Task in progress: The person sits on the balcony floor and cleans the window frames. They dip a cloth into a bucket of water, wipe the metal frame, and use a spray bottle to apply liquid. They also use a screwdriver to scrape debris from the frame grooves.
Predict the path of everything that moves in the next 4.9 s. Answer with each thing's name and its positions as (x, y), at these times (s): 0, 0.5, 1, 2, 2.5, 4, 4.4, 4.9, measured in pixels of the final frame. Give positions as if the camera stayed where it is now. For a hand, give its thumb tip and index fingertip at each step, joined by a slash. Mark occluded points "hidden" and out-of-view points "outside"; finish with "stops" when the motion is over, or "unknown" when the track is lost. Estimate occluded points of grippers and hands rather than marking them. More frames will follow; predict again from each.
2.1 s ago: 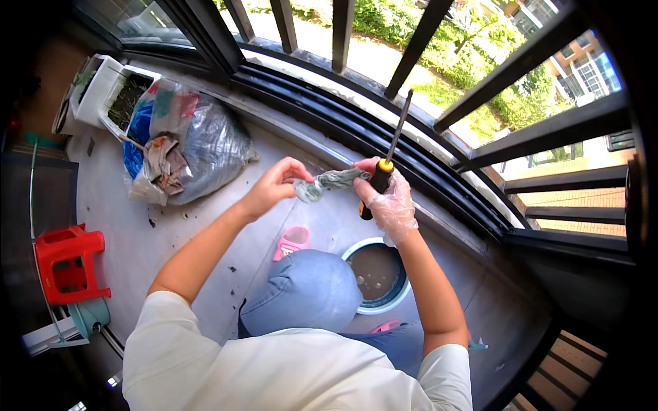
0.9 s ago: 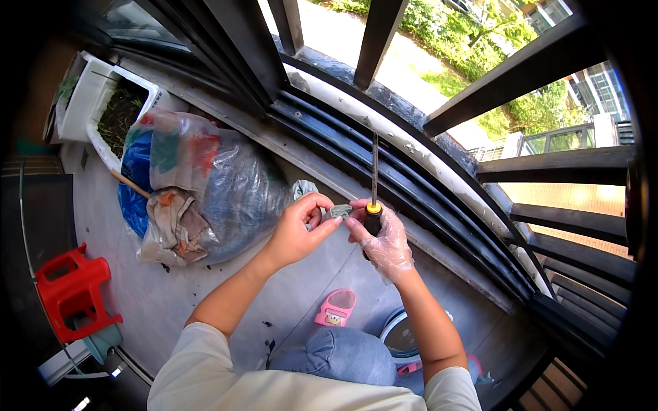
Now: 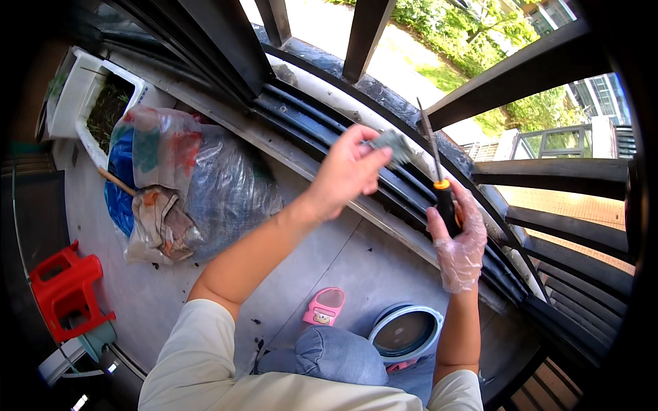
gray-green cloth: (391, 147) (353, 141) (334, 132) (334, 144) (322, 144) (330, 153) (332, 148) (301, 141)
black and yellow screwdriver: (440, 181) (391, 165) (351, 130) (336, 117) (316, 106) (307, 105) stops
left hand: (389, 150)/(383, 144) (328, 117)/(321, 112) (313, 106)/(303, 100) (311, 128)/(315, 118) (313, 131)/(316, 117) (320, 133)/(315, 130) (319, 130)/(316, 126) (272, 97)/(268, 87)
right hand: (430, 213)/(450, 180) (399, 195)/(404, 160) (363, 150)/(365, 124) (354, 132)/(357, 120) (332, 122)/(332, 105) (313, 116)/(319, 100) (319, 119)/(325, 106) (315, 120)/(320, 104)

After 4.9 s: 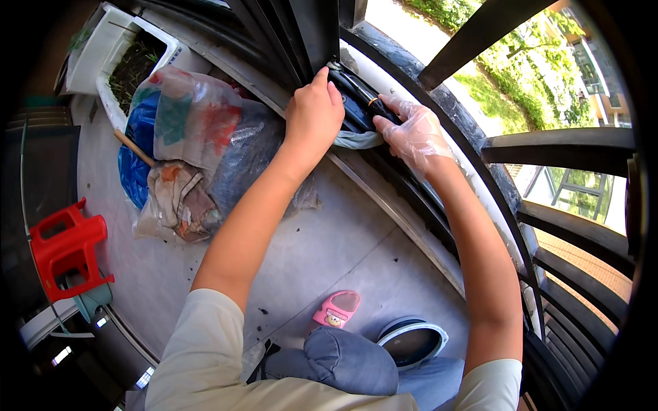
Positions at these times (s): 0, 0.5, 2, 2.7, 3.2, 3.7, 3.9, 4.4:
gray-green cloth: (355, 139) (357, 137) (346, 132) (349, 130) (355, 124) (359, 117) (350, 118) (350, 108)
left hand: (331, 83)/(326, 71) (335, 82)/(332, 65) (328, 67)/(323, 66) (329, 69)/(324, 71) (333, 69)/(326, 66) (330, 69)/(324, 66) (329, 73)/(323, 69) (327, 81)/(318, 77)
right hand: (377, 120)/(382, 102) (379, 123)/(383, 100) (372, 120)/(382, 103) (374, 127)/(379, 101) (383, 133)/(388, 106) (391, 133)/(396, 108) (376, 123)/(382, 102) (374, 126)/(378, 101)

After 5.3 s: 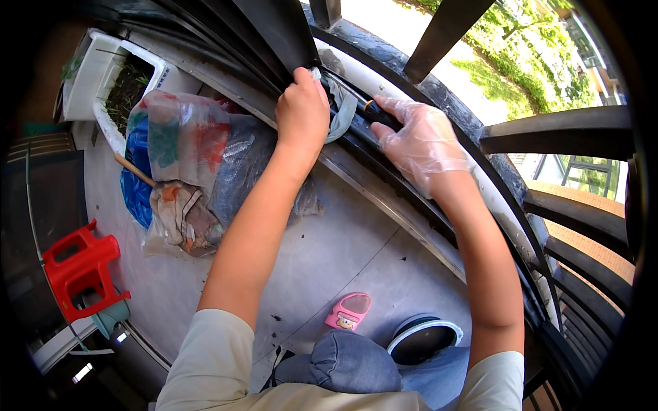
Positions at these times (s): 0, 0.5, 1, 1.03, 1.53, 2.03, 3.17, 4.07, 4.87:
gray-green cloth: (341, 107) (334, 98) (331, 100) (331, 100) (329, 91) (325, 88) (328, 85) (409, 103) hidden
black and yellow screwdriver: (367, 105) (356, 99) (354, 106) (354, 106) (363, 106) (357, 100) (359, 104) (440, 179) (493, 326)
left hand: (319, 81)/(310, 78) (320, 81)/(309, 79) (316, 81)/(307, 84) (317, 81)/(308, 85) (317, 87)/(307, 88) (321, 95)/(306, 90) (324, 78)/(327, 74) (404, 89)/(395, 73) (488, 71)/(485, 59)
right hand: (378, 125)/(381, 100) (367, 118)/(371, 97) (360, 127)/(368, 102) (360, 128)/(367, 103) (370, 131)/(376, 102) (366, 123)/(371, 96) (372, 130)/(369, 99) (433, 213)/(444, 175) (483, 349)/(497, 320)

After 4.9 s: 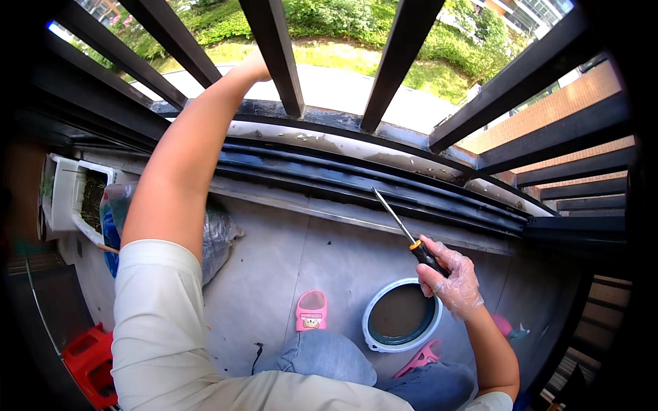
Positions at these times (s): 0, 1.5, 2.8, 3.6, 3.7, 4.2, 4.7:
gray-green cloth: hidden (289, 84) (222, 247) (225, 240) (217, 232) (220, 239) (228, 250)
black and yellow screwdriver: (414, 244) (404, 257) (217, 136) (219, 140) (219, 141) (232, 146) (276, 129)
left hand: (287, 67)/(287, 61) (279, 82)/(285, 67) (210, 239)/(211, 230) (220, 250)/(221, 241) (214, 248)/(213, 241) (211, 247)/(206, 236) (218, 229)/(221, 239)
right hand: (418, 271)/(420, 238) (409, 281)/(411, 253) (226, 143)/(228, 133) (225, 146)/(228, 136) (225, 148)/(228, 139) (240, 153)/(246, 146) (290, 135)/(284, 144)

